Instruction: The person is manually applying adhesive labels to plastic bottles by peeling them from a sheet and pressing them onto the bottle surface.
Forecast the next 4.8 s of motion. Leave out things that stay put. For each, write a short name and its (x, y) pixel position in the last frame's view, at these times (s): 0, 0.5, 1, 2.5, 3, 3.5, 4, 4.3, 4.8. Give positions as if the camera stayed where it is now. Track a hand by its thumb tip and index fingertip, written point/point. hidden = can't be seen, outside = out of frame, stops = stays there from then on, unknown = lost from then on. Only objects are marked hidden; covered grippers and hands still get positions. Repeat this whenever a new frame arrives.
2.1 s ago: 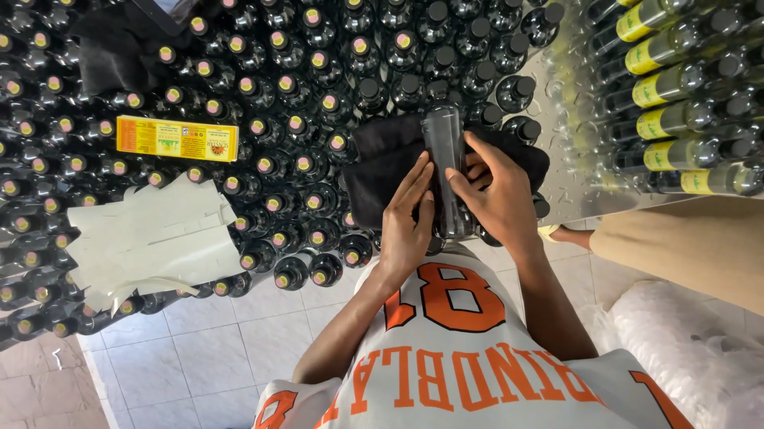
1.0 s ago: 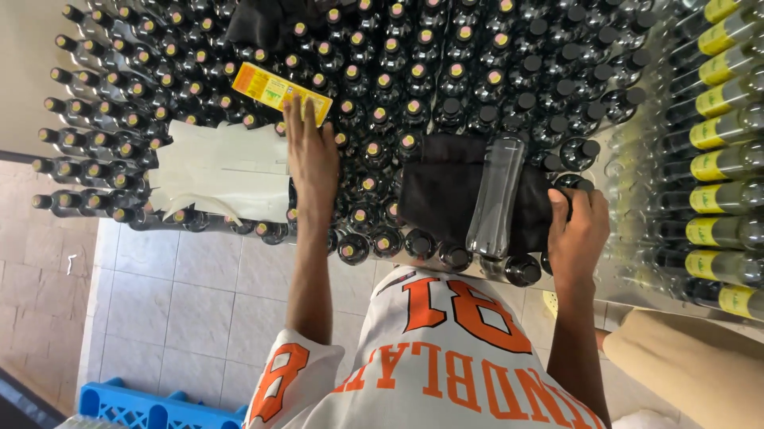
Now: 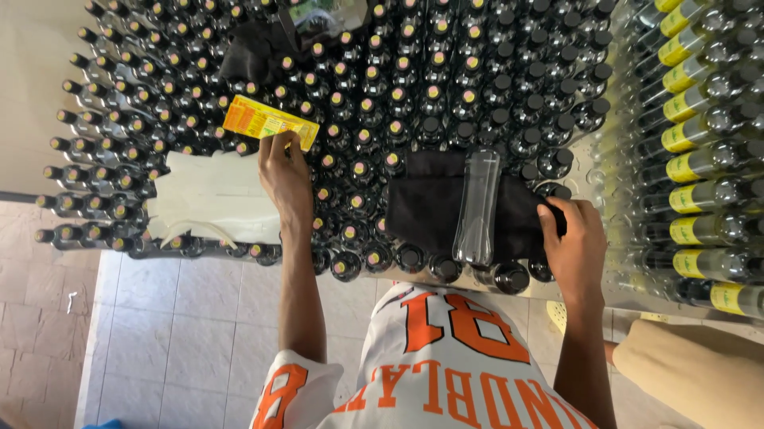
yellow adhesive label: (271, 124) (467, 162) (523, 235) (560, 231) (517, 231) (503, 218) (595, 215) (565, 222) (510, 231)
white label backing strip: hidden (465, 162) (517, 237) (529, 256) (489, 249) (422, 208) (225, 196) (223, 189) hidden
left hand: (291, 140)/(294, 136) (416, 180)/(409, 161) (497, 227)/(501, 214) (512, 264)/(535, 230) (490, 238)/(515, 222) (387, 194)/(412, 186) (179, 202)/(175, 185) (160, 190)/(137, 184) (483, 273)/(479, 225)
right hand: (541, 207)/(551, 201) (497, 222)/(510, 204) (500, 232)/(511, 210) (568, 256)/(573, 264) (499, 249)/(496, 239) (546, 233)/(541, 222) (630, 235)/(633, 215) (625, 246)/(619, 244) (488, 271)/(492, 249)

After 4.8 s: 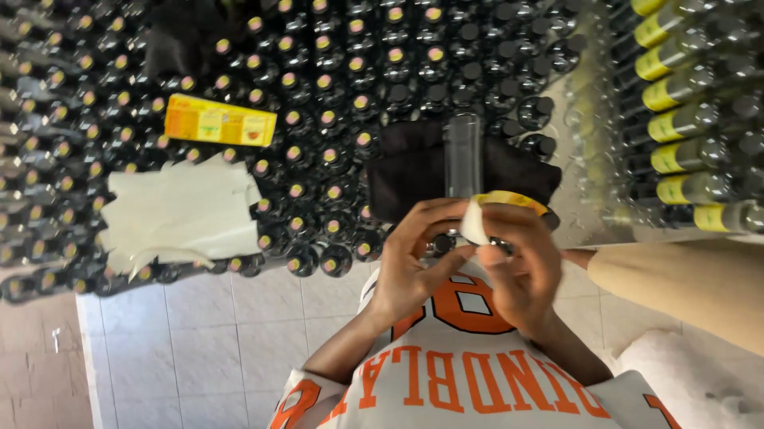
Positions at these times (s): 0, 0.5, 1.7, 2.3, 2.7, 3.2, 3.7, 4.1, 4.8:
clear plastic bottle with black cap: (463, 167) (463, 167) (463, 167) (463, 167) (463, 167) (463, 167) (463, 167) (463, 167) (539, 151)
yellow adhesive label: (499, 205) (462, 195) (472, 162) (472, 162) (470, 162) (470, 164) (469, 162) (473, 162) (531, 190)
left hand: (476, 251)/(464, 202) (421, 195)/(417, 177) (440, 158)/(430, 162) (439, 155)/(429, 160) (437, 157)/(427, 161) (435, 162)/(424, 169) (439, 157)/(427, 167) (442, 155)/(432, 168) (491, 161)/(474, 143)
right hand: (482, 249)/(482, 224) (481, 232)/(477, 227) (491, 159)/(496, 167) (492, 159)/(498, 166) (491, 159)/(496, 167) (491, 160)/(496, 167) (489, 161)/(494, 166) (494, 163)/(497, 165) (474, 233)/(489, 184)

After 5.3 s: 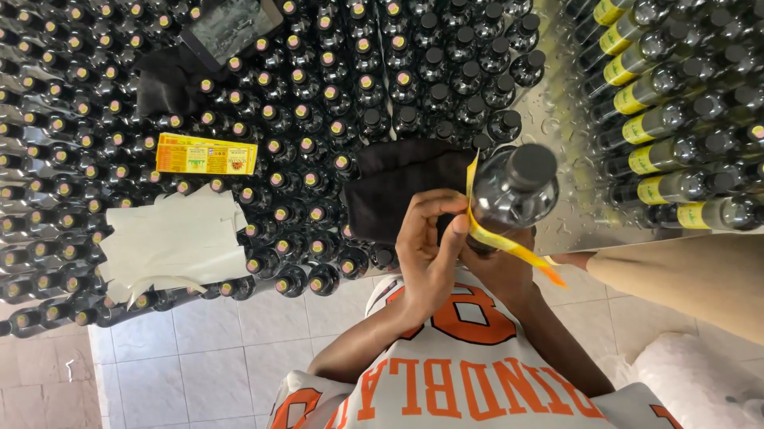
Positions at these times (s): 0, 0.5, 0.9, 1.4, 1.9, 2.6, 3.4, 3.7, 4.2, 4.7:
clear plastic bottle with black cap: (507, 197) (448, 230) (448, 216) (440, 199) (437, 197) (424, 198) (425, 198) (417, 205) (436, 202) (447, 197)
yellow adhesive label: (483, 234) (463, 253) (466, 242) (453, 208) (454, 220) (446, 222) (443, 221) (439, 219) (456, 214) (466, 209)
left hand: (461, 217)/(460, 201) (421, 210)/(447, 195) (415, 207)/(443, 186) (424, 203)/(421, 169) (450, 214)/(424, 173) (442, 227)/(394, 180) (465, 239)/(413, 186) (442, 228)/(412, 183) (468, 224)/(428, 179) (485, 213)/(445, 174)
right hand: (452, 235)/(480, 206) (467, 225)/(483, 204) (448, 243)/(476, 207) (458, 262)/(452, 226) (445, 260)/(456, 204) (441, 250)/(470, 198) (445, 240)/(466, 204) (455, 239)/(465, 206) (468, 232)/(484, 208) (490, 230)/(505, 207)

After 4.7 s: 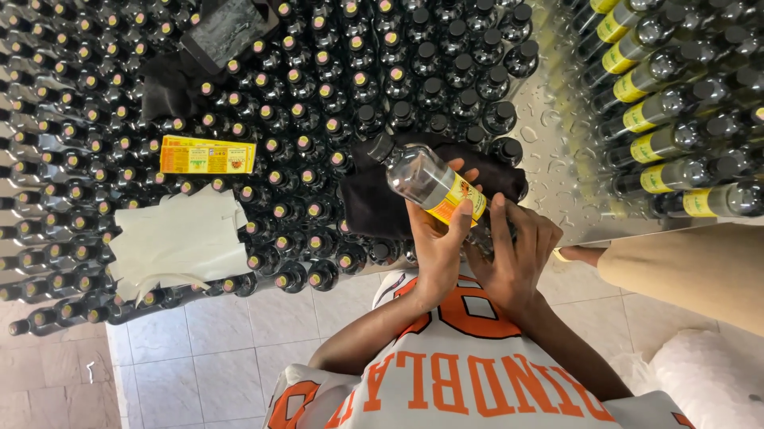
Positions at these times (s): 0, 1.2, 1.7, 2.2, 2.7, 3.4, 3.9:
clear plastic bottle with black cap: (436, 188) (677, 266) (693, 207) (678, 208) stops
yellow adhesive label: (456, 200) (641, 251) (679, 204) (661, 209) stops
left hand: (472, 202)/(432, 165) (610, 276)/(663, 216) (550, 244)/(546, 196) (566, 218)/(566, 188) (471, 193)/(540, 144) (465, 191)/(501, 110) (507, 201)/(530, 165)
right hand: (480, 220)/(493, 196) (718, 267)/(733, 264) (716, 203)/(731, 201) (698, 200)/(752, 189) (499, 296)/(495, 228) (523, 275)/(474, 201) (543, 87)/(558, 53)

